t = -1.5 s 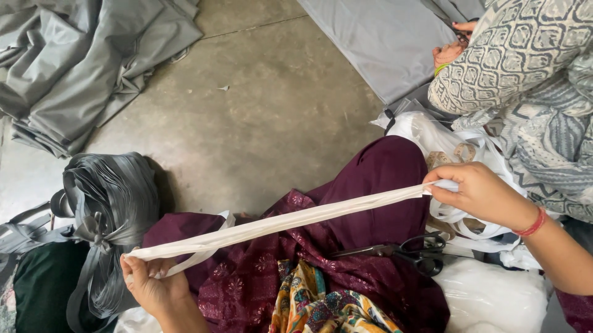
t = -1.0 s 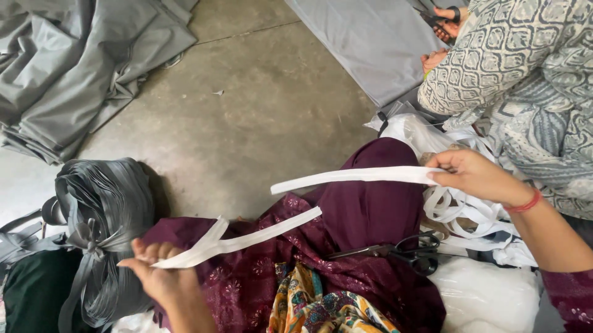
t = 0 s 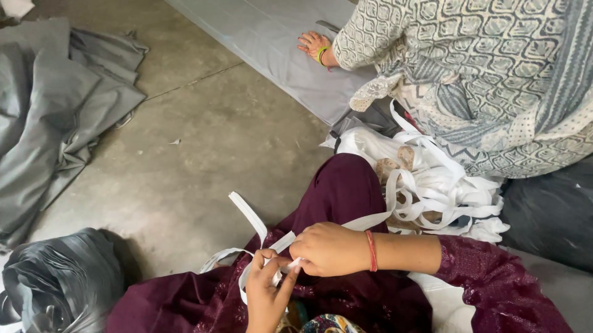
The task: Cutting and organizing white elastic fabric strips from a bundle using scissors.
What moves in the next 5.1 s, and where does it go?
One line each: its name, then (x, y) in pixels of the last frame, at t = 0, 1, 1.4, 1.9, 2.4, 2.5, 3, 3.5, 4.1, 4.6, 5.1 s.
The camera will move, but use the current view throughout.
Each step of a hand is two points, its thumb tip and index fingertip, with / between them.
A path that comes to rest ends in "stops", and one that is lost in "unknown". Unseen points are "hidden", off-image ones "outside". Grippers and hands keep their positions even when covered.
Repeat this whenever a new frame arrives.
black-handled scissors: (365, 267) (365, 267) (351, 273) (356, 272) (377, 262) (376, 262) (361, 285) (355, 289) (336, 285) (341, 286) (371, 271)
bunch of cut white elastic strips: (264, 254) (243, 271) (248, 267) (250, 264) (244, 261) (243, 262) (248, 260) (254, 262) (259, 262) (256, 261) (246, 257)
long white elastic strip: (361, 224) (309, 168) (296, 199) (289, 204) (276, 207) (274, 208) (278, 206) (276, 209) (279, 207) stops
left hand: (297, 268)/(288, 263) (198, 313)/(196, 311) (227, 285)/(223, 283) (247, 273)/(242, 274) (247, 265)/(244, 267) (246, 264)/(243, 266) (252, 255)/(249, 257) (268, 259)/(258, 255) (291, 273)/(289, 263) (290, 272)/(286, 264) (253, 254)/(253, 246)
right hand: (302, 266)/(308, 259) (351, 158)/(348, 148) (365, 291)/(359, 286) (367, 279)/(356, 266) (399, 275)/(386, 260) (396, 275)/(390, 260) (387, 293)/(376, 313) (384, 299)/(364, 306) (370, 294)/(357, 309) (360, 303)/(365, 308) (384, 296)/(390, 282)

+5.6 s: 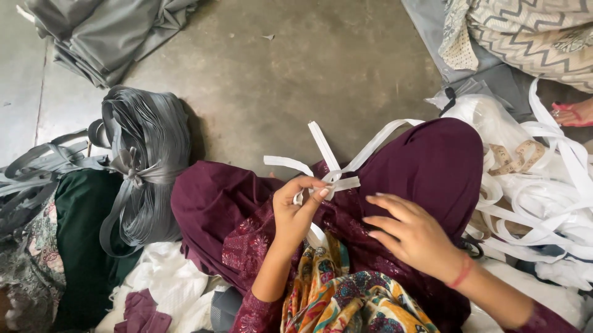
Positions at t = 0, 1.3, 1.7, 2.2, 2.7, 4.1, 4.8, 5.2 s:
bunch of cut white elastic strips: (322, 185) (293, 196) (308, 183) (327, 174) (324, 192) (329, 192) (331, 189) (334, 186)
long white elastic strip: (378, 139) (384, 154) (423, 148) (482, 141) (435, 181) (447, 183) (465, 175) (468, 173)
left hand: (326, 190)/(323, 186) (219, 204)/(213, 203) (213, 203)/(208, 202) (232, 196)/(228, 197) (208, 199)/(201, 200) (194, 200)/(190, 201) (188, 201)/(186, 201) (188, 200)/(187, 199)
right hand: (373, 236)/(370, 221) (379, 198)/(384, 197) (454, 155)/(452, 159) (553, 134)/(557, 142) (474, 192)/(481, 193) (505, 183)/(510, 177) (525, 175)/(518, 171) (524, 172)/(536, 166)

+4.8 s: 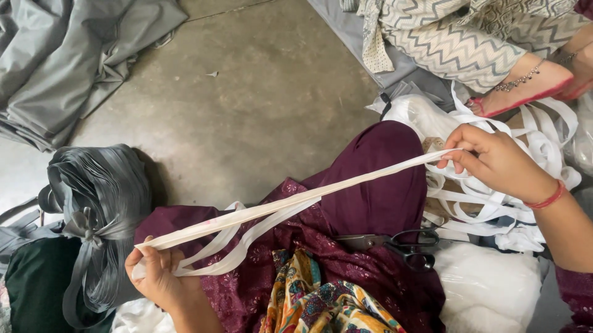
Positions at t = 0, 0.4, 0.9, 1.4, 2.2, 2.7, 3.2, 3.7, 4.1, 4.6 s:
bunch of cut white elastic strips: (283, 205) (283, 202) (283, 202) (283, 202) (232, 223) (292, 223) (296, 205) (297, 205) (281, 222) (271, 210)
long white elastic strip: (398, 167) (399, 165) (399, 166) (399, 165) (381, 161) (328, 200) (324, 207) (341, 196) (336, 161) (337, 168)
left hand: (142, 248)/(141, 248) (142, 247)/(142, 246) (143, 246)/(141, 247) (141, 247)/(141, 248) (131, 251)/(139, 232) (265, 206)/(276, 190) (331, 213)/(330, 211) (319, 214)/(319, 213) (266, 213)/(262, 215) (257, 207)/(254, 208)
right hand: (451, 156)/(445, 154) (447, 154)/(456, 147) (451, 155)/(450, 145) (448, 155)/(446, 147) (429, 156)/(428, 149) (359, 194)/(356, 189) (342, 212)/(334, 204) (367, 184)/(352, 174) (411, 123)/(406, 94) (409, 274)/(399, 263)

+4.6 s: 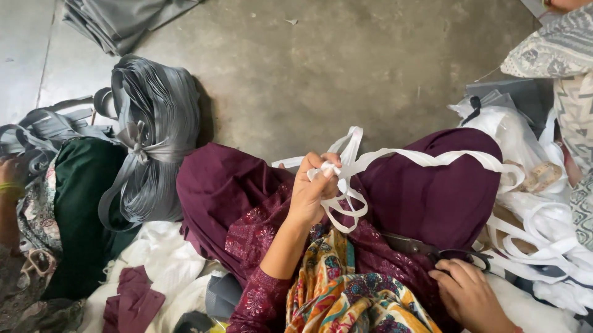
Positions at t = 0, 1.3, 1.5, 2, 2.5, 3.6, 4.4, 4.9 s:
black-handled scissors: (434, 253) (424, 273) (421, 270) (415, 262) (418, 261) (412, 255) (411, 279) hidden
bunch of cut white elastic strips: (340, 179) (341, 172) (343, 173) (350, 183) (350, 185) (351, 180) (340, 177) (344, 177)
long white elastic strip: (431, 160) (438, 158) (437, 159) (441, 160) (442, 161) (448, 162) (431, 169) (437, 153)
left hand: (328, 170)/(323, 170) (353, 186)/(347, 187) (357, 190)/(351, 190) (378, 216)/(377, 199) (378, 221)/(382, 210) (376, 219)/(374, 208) (330, 180)/(331, 171) (319, 196)/(312, 188)
right hand: (439, 286)/(433, 273) (479, 307)/(439, 309) (472, 301)/(433, 305) (464, 293)/(424, 291) (468, 291)/(428, 292) (427, 284)/(431, 294) (432, 299)/(435, 286) (347, 216)/(358, 202)

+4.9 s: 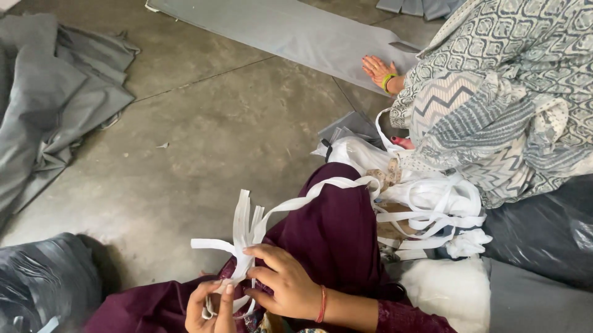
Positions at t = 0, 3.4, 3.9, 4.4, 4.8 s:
bunch of cut white elastic strips: (239, 259) (252, 283) (242, 273) (239, 261) (236, 262)
long white elastic strip: (306, 198) (344, 251) (353, 219) (351, 203) (351, 196)
right hand: (250, 295)/(253, 277) (374, 268)/(378, 257) (380, 210)/(389, 216) (380, 193)/(378, 190) (381, 185)/(380, 181)

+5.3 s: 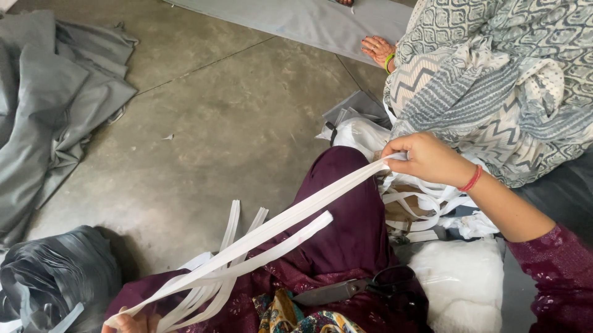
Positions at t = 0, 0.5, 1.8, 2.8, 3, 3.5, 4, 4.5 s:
black-handled scissors: (359, 286) (359, 286) (359, 286) (359, 286) (359, 286) (377, 286) (387, 278) (370, 288)
bunch of cut white elastic strips: (232, 259) (193, 293) (248, 247) (246, 255) (235, 254) (232, 257) (238, 257) (244, 253)
long white elastic strip: (352, 180) (314, 184) (309, 231) (310, 218) (305, 208) (292, 215) (299, 218) (305, 212)
left hand: (119, 314)/(122, 311) outside/(89, 331) (300, 247)/(294, 239) (251, 277)/(250, 274) (238, 265)/(235, 268) (232, 263)/(224, 269) (239, 253)/(236, 253) (250, 248)/(252, 246)
right hand: (387, 165)/(384, 159) (385, 163)/(383, 159) (308, 243)/(310, 237) (360, 165)/(352, 126) (357, 247)/(353, 227) (410, 302)/(395, 294) (422, 295)/(407, 276) (408, 302)/(385, 299)

